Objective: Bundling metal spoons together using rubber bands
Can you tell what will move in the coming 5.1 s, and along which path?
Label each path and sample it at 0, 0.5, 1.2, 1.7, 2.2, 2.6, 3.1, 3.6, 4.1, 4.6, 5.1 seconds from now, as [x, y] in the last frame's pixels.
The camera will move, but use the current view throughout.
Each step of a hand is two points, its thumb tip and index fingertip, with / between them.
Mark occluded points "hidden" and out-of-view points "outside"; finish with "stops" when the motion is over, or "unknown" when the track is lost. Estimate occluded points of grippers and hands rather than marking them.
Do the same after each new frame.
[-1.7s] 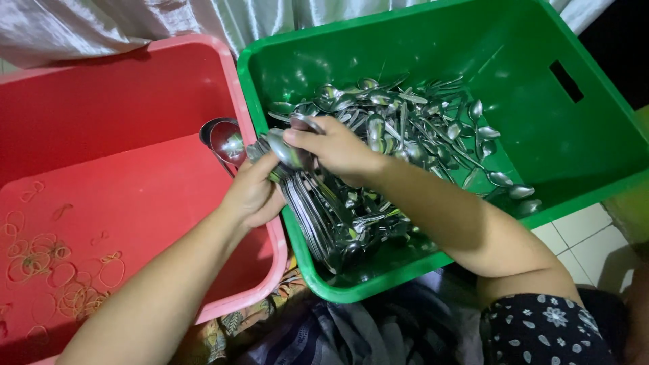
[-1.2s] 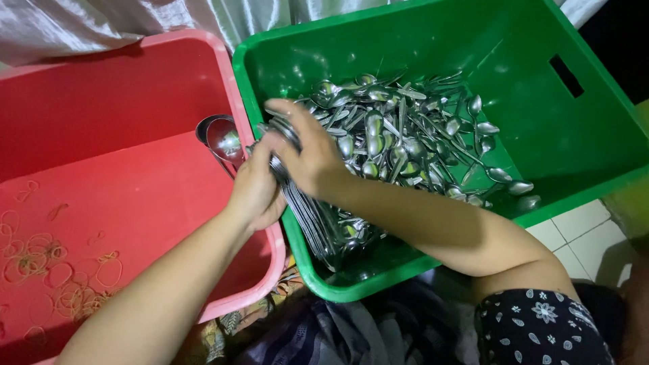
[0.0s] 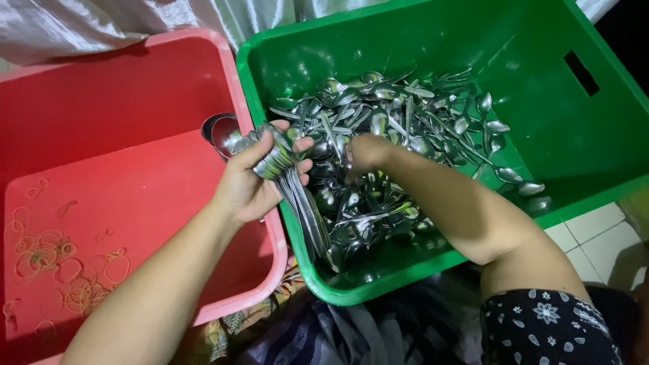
stack of metal spoons: [293, 189] [292, 188] [295, 187] [292, 188] [292, 187] [294, 188] [292, 187] [292, 187] [294, 187] [295, 187] [308, 194]
few metal spoons: [350, 160] [372, 100] [346, 162] [355, 106] [340, 167] [359, 105] [329, 162] [342, 102] [351, 160] [351, 134] [319, 140]
left hand: [264, 129]/[282, 121] [266, 132]/[283, 123] [273, 132]/[288, 125] [270, 132]/[285, 125] [270, 133]/[285, 125] [270, 135]/[287, 127] [271, 133]/[286, 127] [270, 133]/[286, 126] [273, 135]/[288, 127] [288, 148]/[287, 124] [302, 155]/[295, 131]
right hand: [350, 184]/[357, 170] [357, 85]/[357, 84] [345, 171]/[349, 162] [350, 103]/[343, 95] [347, 173]/[342, 173] [351, 83]/[346, 83] [330, 157]/[324, 153] [331, 99]/[328, 90] [351, 150]/[339, 152] [357, 127]/[343, 130] [305, 154]/[312, 155]

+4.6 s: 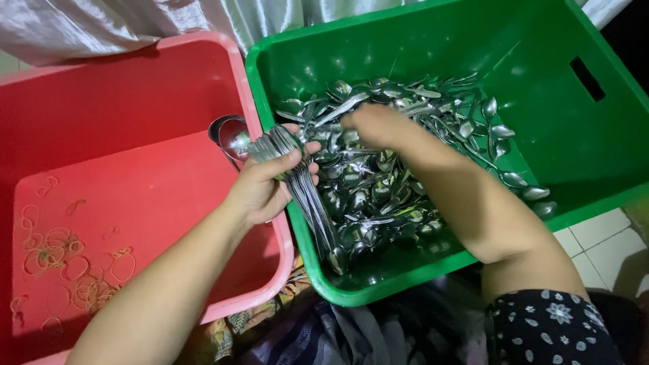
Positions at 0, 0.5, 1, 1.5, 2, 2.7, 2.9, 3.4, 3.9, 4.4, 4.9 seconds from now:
stack of metal spoons: [300, 189] [312, 196] [310, 192] [307, 190] [275, 159] [311, 189] [302, 179] [289, 166] [305, 178] [318, 200] [317, 189]
few metal spoons: [355, 137] [325, 142] hidden hidden hidden hidden hidden hidden hidden hidden hidden
left hand: [294, 150]/[293, 127] [308, 157]/[301, 133] [295, 145]/[292, 135] [286, 138]/[291, 136] [162, 127]/[270, 106] [343, 209]/[351, 204] [332, 185]/[341, 174] [308, 158]/[316, 148] [332, 193]/[336, 178] [331, 227]/[345, 204] [335, 210]/[352, 195]
right hand: [362, 131]/[348, 133] [310, 156]/[317, 157] [278, 128]/[294, 135] [282, 126]/[294, 96] [311, 176]/[306, 168] [332, 160]/[317, 75] [314, 129]/[312, 144] [345, 111]/[330, 102] [315, 153]/[311, 140] [315, 177]/[307, 158] [302, 160]/[297, 151]

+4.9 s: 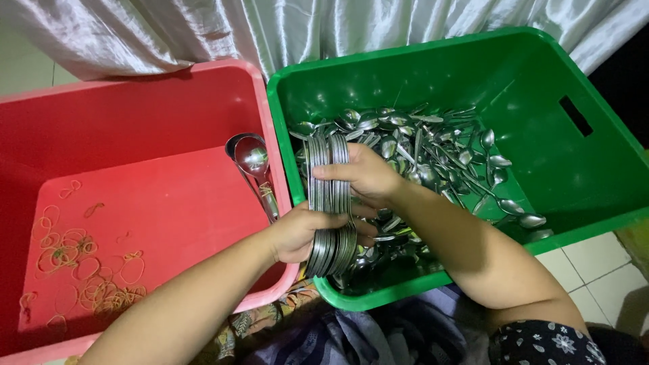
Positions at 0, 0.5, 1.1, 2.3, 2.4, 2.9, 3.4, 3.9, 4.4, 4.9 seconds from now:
stack of metal spoons: [330, 201] [336, 197] [344, 185] [337, 181] [339, 178] [336, 178] [336, 180] [336, 179] [330, 176] [329, 174]
single metal spoon: hidden hidden hidden [360, 172] [397, 173] [414, 140] [515, 162] hidden hidden hidden
left hand: [345, 220]/[361, 208] [346, 231]/[353, 206] [358, 248]/[361, 208] [357, 233]/[360, 193] [356, 235]/[362, 208] [350, 243]/[360, 195] [353, 240]/[358, 192] [353, 239]/[358, 190] [352, 230]/[355, 184] [352, 229]/[353, 180]
right hand: [318, 174]/[313, 166] [328, 125]/[318, 143] [343, 155]/[336, 142] [387, 142]/[387, 122] [431, 107]/[430, 91] [411, 94]/[408, 90] [477, 128]/[475, 124] [445, 140]/[454, 138] [365, 177]/[360, 173] [404, 135]/[405, 138]

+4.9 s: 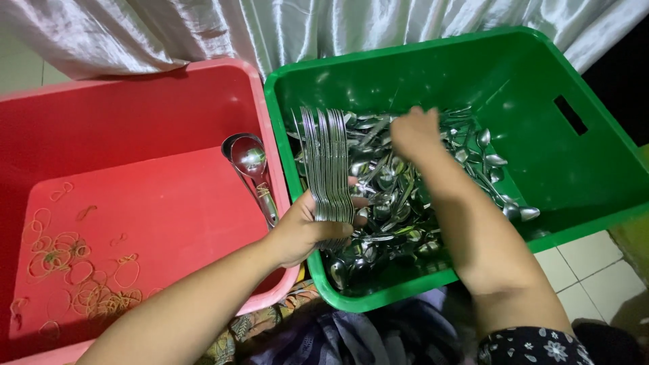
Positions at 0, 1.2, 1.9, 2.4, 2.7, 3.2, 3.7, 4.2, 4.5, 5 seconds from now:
left hand: [353, 229]/[353, 180] [346, 235]/[349, 183] [346, 238]/[348, 191] [347, 238]/[350, 184] [349, 238]/[350, 193] [352, 238]/[351, 193] [348, 237]/[348, 178] [352, 237]/[352, 189] [350, 233]/[349, 195] [347, 234]/[347, 183]
right hand: [401, 133]/[403, 137] [342, 144]/[340, 128] [348, 146]/[351, 134] [346, 152]/[355, 135] [343, 154]/[355, 134] [340, 153]/[354, 131] [351, 153]/[351, 123] [337, 152]/[342, 142] stops

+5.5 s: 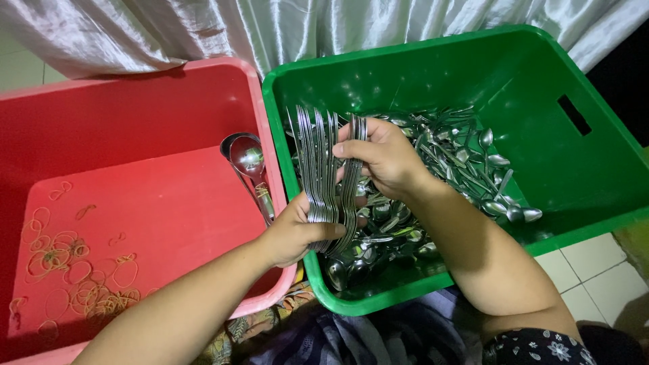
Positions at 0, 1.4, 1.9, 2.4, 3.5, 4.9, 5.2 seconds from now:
stack of metal spoons: [330, 178] [332, 181] [333, 181] [336, 182] [337, 184] [333, 199] [263, 200]
left hand: [344, 231]/[343, 172] [353, 230]/[351, 179] [353, 231]/[350, 179] [351, 229]/[351, 180] [350, 223]/[349, 175] [345, 223]/[354, 217] [294, 225]/[297, 221]
right hand: [340, 149]/[339, 140] [334, 153]/[334, 149] [336, 149]/[332, 137] [331, 152]/[334, 150] [333, 153]/[335, 144] [311, 141]/[307, 126] [227, 111]/[224, 126]

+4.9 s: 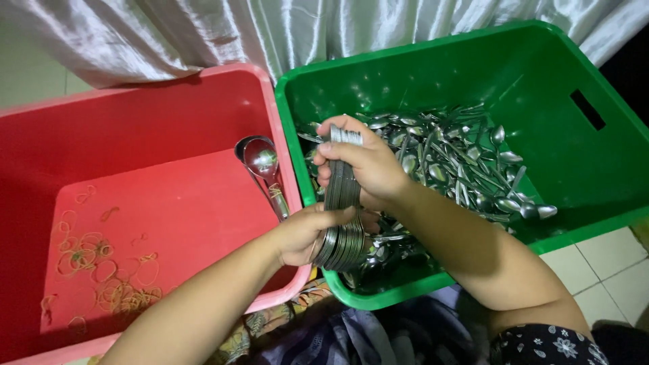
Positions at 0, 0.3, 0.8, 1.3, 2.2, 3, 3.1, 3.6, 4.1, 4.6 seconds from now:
stack of metal spoons: [343, 198] [274, 199] [168, 243] [152, 249] [337, 194] [295, 164] [303, 162] [285, 159] [286, 161] [316, 193]
yellow rubber band: hidden hidden hidden hidden [333, 136] [369, 132] [365, 152] [328, 154] [314, 150] [316, 197]
left hand: [354, 221]/[364, 216] [304, 223]/[307, 220] [197, 257]/[207, 256] [183, 255]/[194, 260] [361, 231]/[359, 230] [301, 153]/[329, 182] [317, 175]/[334, 202] [309, 176]/[321, 199] [319, 182]/[330, 199] [340, 224]/[342, 226]
right hand: [321, 141]/[318, 127] [240, 113]/[237, 127] [118, 155]/[116, 195] [179, 269]/[178, 269] [333, 155]/[321, 120] [395, 95]/[424, 50] [396, 116]/[385, 83] [368, 149]/[345, 78] [340, 117]/[328, 82] [356, 121]/[309, 151]

